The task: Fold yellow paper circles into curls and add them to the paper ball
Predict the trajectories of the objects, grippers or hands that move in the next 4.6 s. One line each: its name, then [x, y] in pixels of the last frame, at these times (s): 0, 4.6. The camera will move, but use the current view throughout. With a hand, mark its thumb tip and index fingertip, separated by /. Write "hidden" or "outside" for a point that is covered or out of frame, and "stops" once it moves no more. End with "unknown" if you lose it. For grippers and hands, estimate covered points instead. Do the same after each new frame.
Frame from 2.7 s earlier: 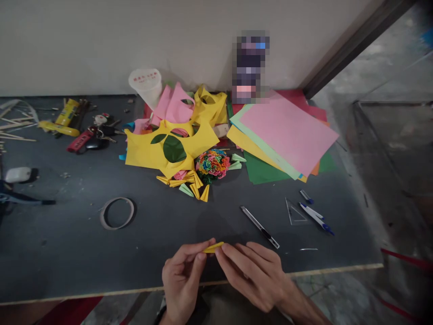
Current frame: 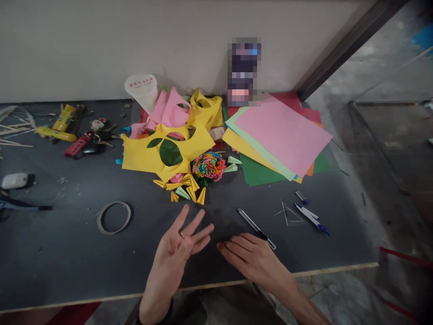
multicolored paper ball: [208, 167] [215, 285]
left hand: [191, 232]/[189, 209] [230, 316]/[224, 253]
right hand: [229, 253]/[219, 247] [211, 307]/[197, 286]

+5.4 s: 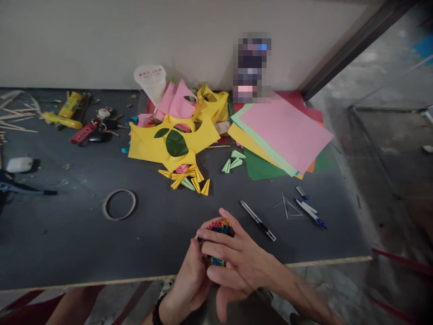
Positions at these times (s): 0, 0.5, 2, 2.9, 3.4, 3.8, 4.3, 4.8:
multicolored paper ball: [217, 242] hidden [220, 253] [215, 267] [212, 272] [213, 268] [210, 273] [212, 268]
right hand: [207, 306]/[203, 274] [211, 289]/[224, 216] [213, 283]/[203, 262] [204, 294]/[190, 258] [217, 285]/[197, 259] [213, 310]/[195, 271] [209, 304]/[192, 274] [213, 267]/[195, 262]

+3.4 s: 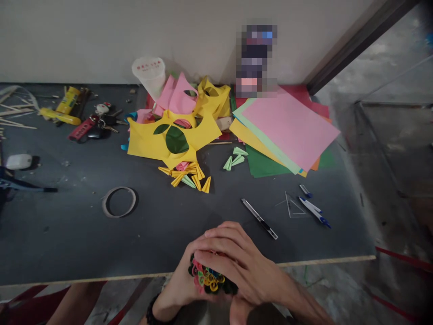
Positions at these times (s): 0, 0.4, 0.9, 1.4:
right hand: [217, 285]/[196, 259] [214, 309]/[195, 271] [209, 303]/[192, 273] [214, 266]/[195, 261]

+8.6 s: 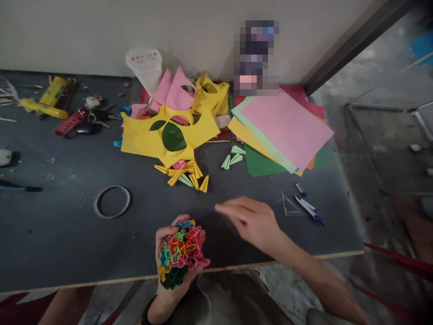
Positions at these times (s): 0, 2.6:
multicolored paper ball: [181, 255] [187, 262]
folded yellow paper curl: [204, 185] [217, 261]
left hand: [200, 257]/[174, 233] [209, 266]/[175, 244]
right hand: [230, 208]/[217, 208] [203, 271]/[210, 251]

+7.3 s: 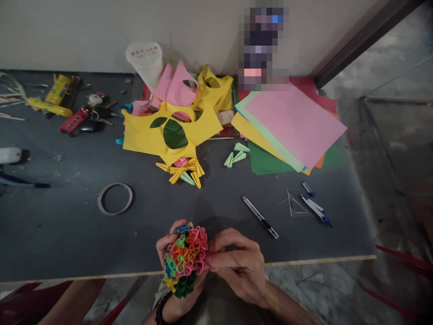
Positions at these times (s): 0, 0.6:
right hand: [212, 267]/[205, 266] [206, 274]/[211, 272]

